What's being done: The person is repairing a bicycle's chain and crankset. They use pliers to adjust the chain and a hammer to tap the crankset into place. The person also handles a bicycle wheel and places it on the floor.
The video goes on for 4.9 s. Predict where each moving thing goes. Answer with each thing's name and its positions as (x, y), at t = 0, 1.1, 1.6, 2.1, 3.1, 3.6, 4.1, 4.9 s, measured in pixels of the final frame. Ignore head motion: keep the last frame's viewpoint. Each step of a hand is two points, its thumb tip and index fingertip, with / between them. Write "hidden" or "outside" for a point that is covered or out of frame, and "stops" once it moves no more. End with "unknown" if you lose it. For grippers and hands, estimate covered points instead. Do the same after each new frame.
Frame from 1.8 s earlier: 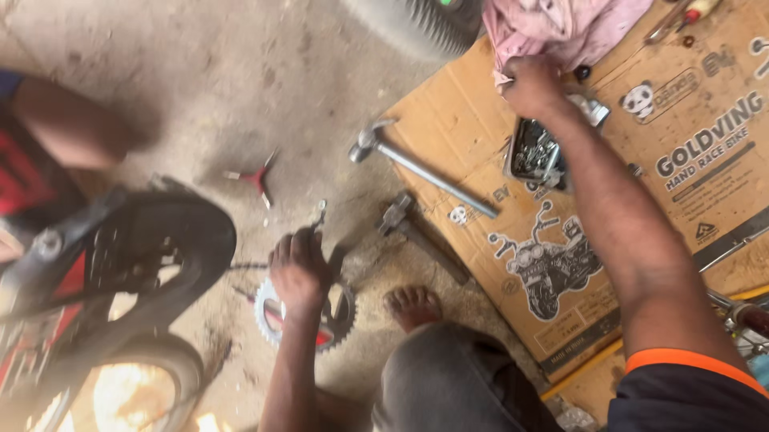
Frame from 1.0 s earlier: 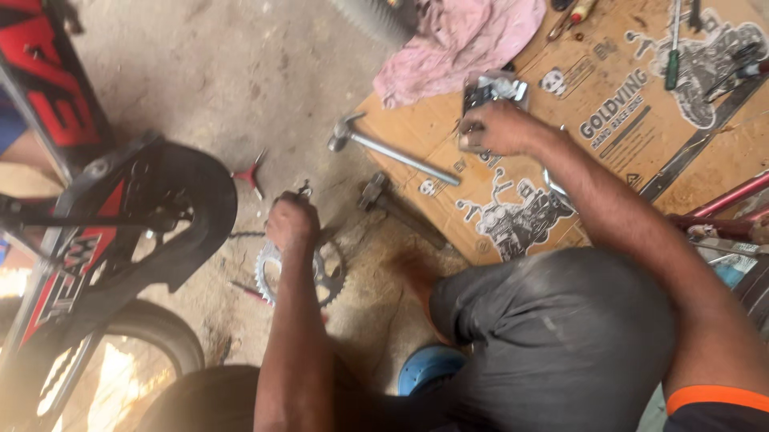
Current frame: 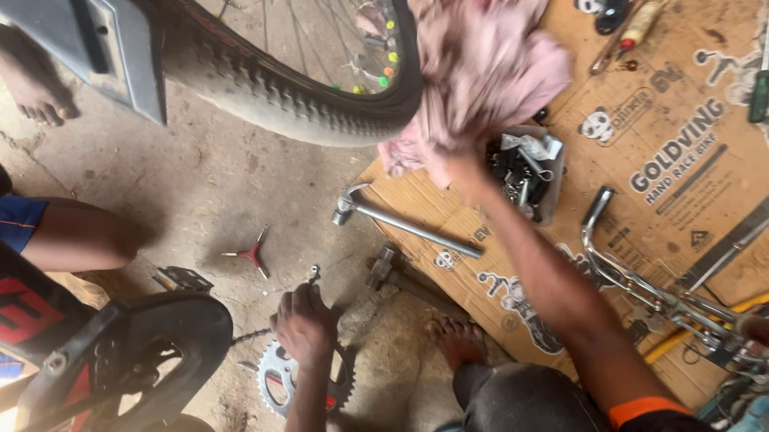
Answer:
pink cloth rag: (481, 78) (383, 218) stops
silver pliers: hidden (495, 11) (497, 16) (498, 21) (586, 135) (291, 245) (284, 263) (281, 264)
bicycle chain: (256, 334) (254, 340) (247, 368) (249, 367) (225, 324) (246, 299) (261, 320) (254, 318)
left hand: (319, 290)/(311, 288) (332, 297)/(309, 296) (318, 320)/(306, 321) (316, 321)/(310, 317) (212, 329)/(227, 307) (224, 296)/(243, 276) (241, 315)/(247, 309) (241, 313)/(251, 321)
right hand: (427, 138)/(451, 99) (459, 49)/(465, 45) (453, 12)/(468, 9) (461, 10)/outside (558, 183)/(555, 160) (331, 252)/(320, 239) (322, 246)/(276, 253) (326, 238)/(261, 255)

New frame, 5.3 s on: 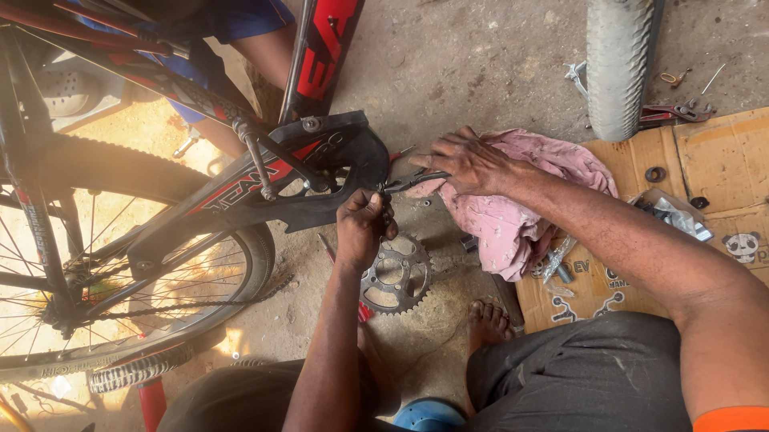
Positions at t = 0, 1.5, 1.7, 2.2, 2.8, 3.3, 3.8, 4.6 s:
silver pliers: (417, 181) (446, 163) (431, 175) (450, 190) (445, 204) (446, 202) (436, 149) (450, 196)
bicycle chain: (383, 204) (370, 203) (375, 202) (359, 217) (363, 211) stops
left hand: (376, 193)/(381, 203) (358, 180)/(365, 186) (364, 179)/(371, 189) (412, 185)/(407, 193) (417, 182)/(418, 187) (417, 176)/(411, 189) (428, 177)/(413, 188) (420, 189)/(414, 179)
right hand: (451, 177)/(410, 161) (459, 189)/(459, 188) (447, 198)/(451, 198) (462, 223)/(455, 216) (453, 231)/(449, 213) (449, 223)/(442, 193) (425, 199)/(434, 175) (461, 220)/(451, 191)

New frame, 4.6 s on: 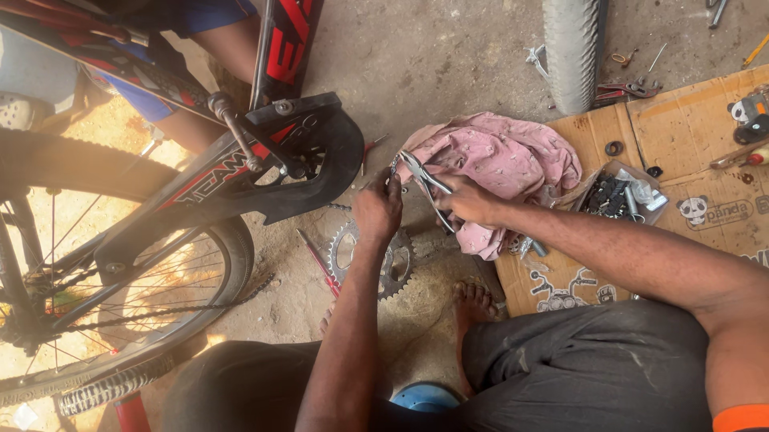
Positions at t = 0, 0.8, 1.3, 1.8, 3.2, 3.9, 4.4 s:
silver pliers: (425, 182) (416, 182) (415, 194) (410, 195) (391, 169) (399, 174) (389, 168)
bicycle chain: (344, 206) (344, 206) (344, 205) (342, 206) (367, 181) (369, 186) (363, 176)
left hand: (396, 176)/(389, 168) (398, 179)/(390, 171) (394, 185)/(391, 179) (391, 185)/(388, 180) (378, 187)/(384, 178) (381, 188)/(386, 193) (372, 178)/(383, 186)
right hand: (438, 205)/(426, 178) (423, 203)/(419, 194) (424, 207)/(425, 220) (422, 203)/(420, 226) (404, 201)/(392, 172) (406, 209)/(408, 200) (416, 172)/(406, 158)

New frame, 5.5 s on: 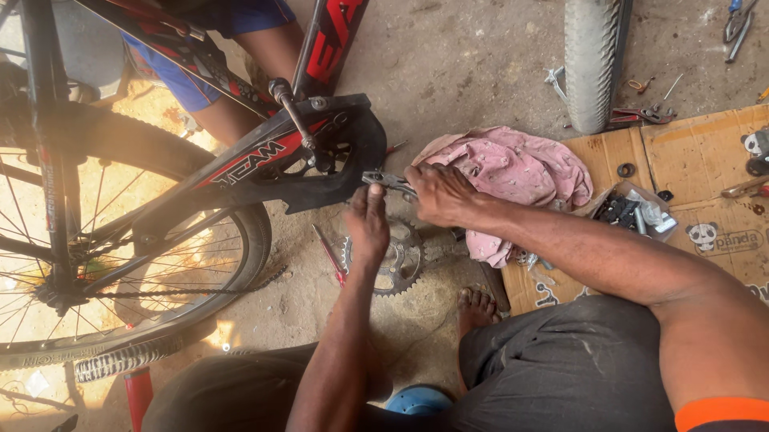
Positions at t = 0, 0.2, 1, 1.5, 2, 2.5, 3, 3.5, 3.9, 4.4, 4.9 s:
silver pliers: (390, 182) (401, 188) (414, 69) (466, 186) stops
bicycle chain: (365, 185) (374, 186) (355, 210) (357, 204) (367, 199) (369, 205) (360, 213) (328, 250) (339, 211) (352, 211) (343, 208)
left hand: (376, 183)/(386, 191) (378, 192)/(386, 192) (392, 208)/(395, 208) (397, 245)/(414, 236) (368, 255)/(368, 242) (286, 266)/(278, 258) (298, 272)/(291, 270) (314, 271)/(314, 255) (326, 228)/(322, 216) (341, 237)/(342, 231) (350, 242)/(352, 237)
right hand: (416, 193)/(420, 185) (407, 218)/(413, 212) (405, 97)/(395, 101) (392, 211)/(360, 211) (392, 220)/(382, 226) (406, 225)/(396, 233) (384, 236)/(384, 236) (367, 224)/(361, 230) (384, 221)/(374, 222) (389, 233)/(387, 223) (383, 233)/(373, 223)

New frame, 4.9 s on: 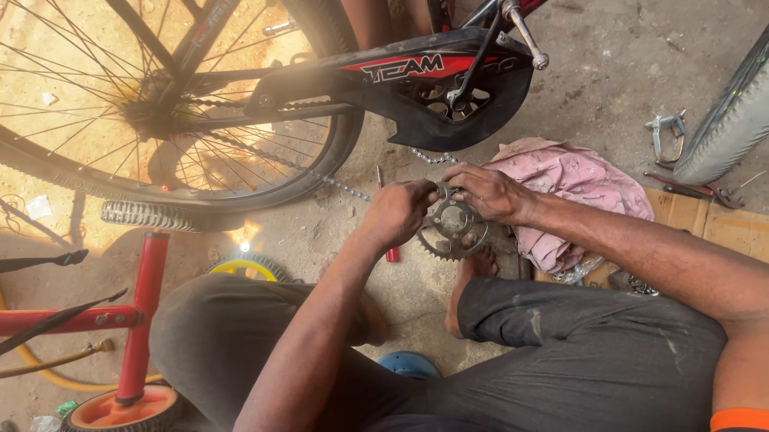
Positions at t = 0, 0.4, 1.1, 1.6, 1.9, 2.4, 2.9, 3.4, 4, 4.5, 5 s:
bicycle chain: (435, 161) (441, 148) (376, 148) (375, 148) (383, 156) (387, 154) (388, 156) (396, 162) stops
left hand: (434, 195)/(432, 192) (424, 187)/(424, 187) (353, 160)/(350, 152) (350, 156)/(356, 149) (331, 161)/(337, 151) (338, 159)/(344, 151) (339, 159)/(345, 154) (335, 172)/(338, 168) (338, 162)/(340, 158) (344, 160)/(349, 154) (336, 159)/(343, 154)
right hand: (458, 201)/(453, 188) (470, 180)/(468, 168) (321, 162)/(324, 151) (316, 144)/(319, 132) (337, 168)/(334, 160) (352, 167)/(350, 164) (350, 167)/(351, 164) (349, 176)/(348, 171) (350, 171)/(347, 166) (355, 160)/(353, 158) (350, 167)/(348, 162)

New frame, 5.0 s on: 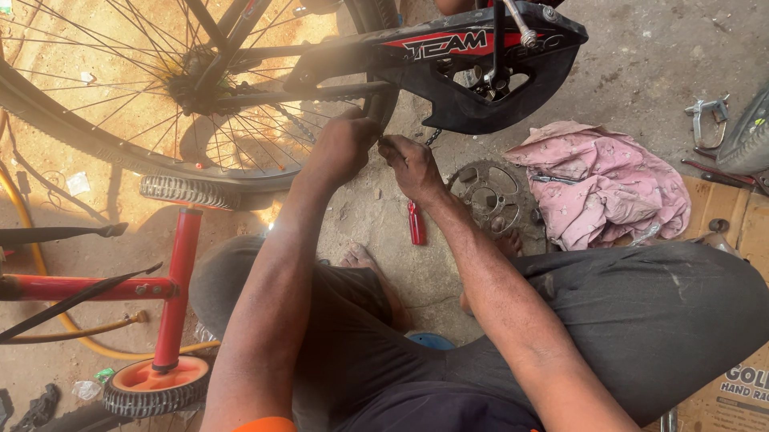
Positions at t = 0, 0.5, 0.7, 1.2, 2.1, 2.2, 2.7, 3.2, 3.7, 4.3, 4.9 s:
silver pliers: (554, 179) (554, 179) (554, 179) (554, 179) (554, 179) (554, 179) (554, 179) (554, 179) (542, 179) (556, 159) (674, 118)
bicycle chain: (430, 139) (430, 140) (431, 138) (432, 141) (388, 156) (385, 156) (391, 155) (391, 148) (412, 157) (409, 150) (417, 152)
left hand: (370, 137)/(377, 132) (367, 140)/(380, 133) (366, 142)/(380, 135) (361, 147)/(379, 138) (375, 158)/(380, 154) (374, 156)/(381, 156) (383, 155)/(388, 157) (382, 143)/(383, 146) (388, 137)/(394, 142) (383, 136)/(388, 136) (393, 153)/(390, 148)
right hand: (383, 146)/(380, 141) (382, 147)/(379, 142) (381, 149)/(379, 143) (381, 149)/(377, 148) (382, 165)/(386, 162) (386, 166)/(387, 160) (392, 161)/(396, 154) (402, 147)/(403, 142) (548, 171)/(562, 169) (547, 174)/(561, 176) (661, 111)/(661, 100)

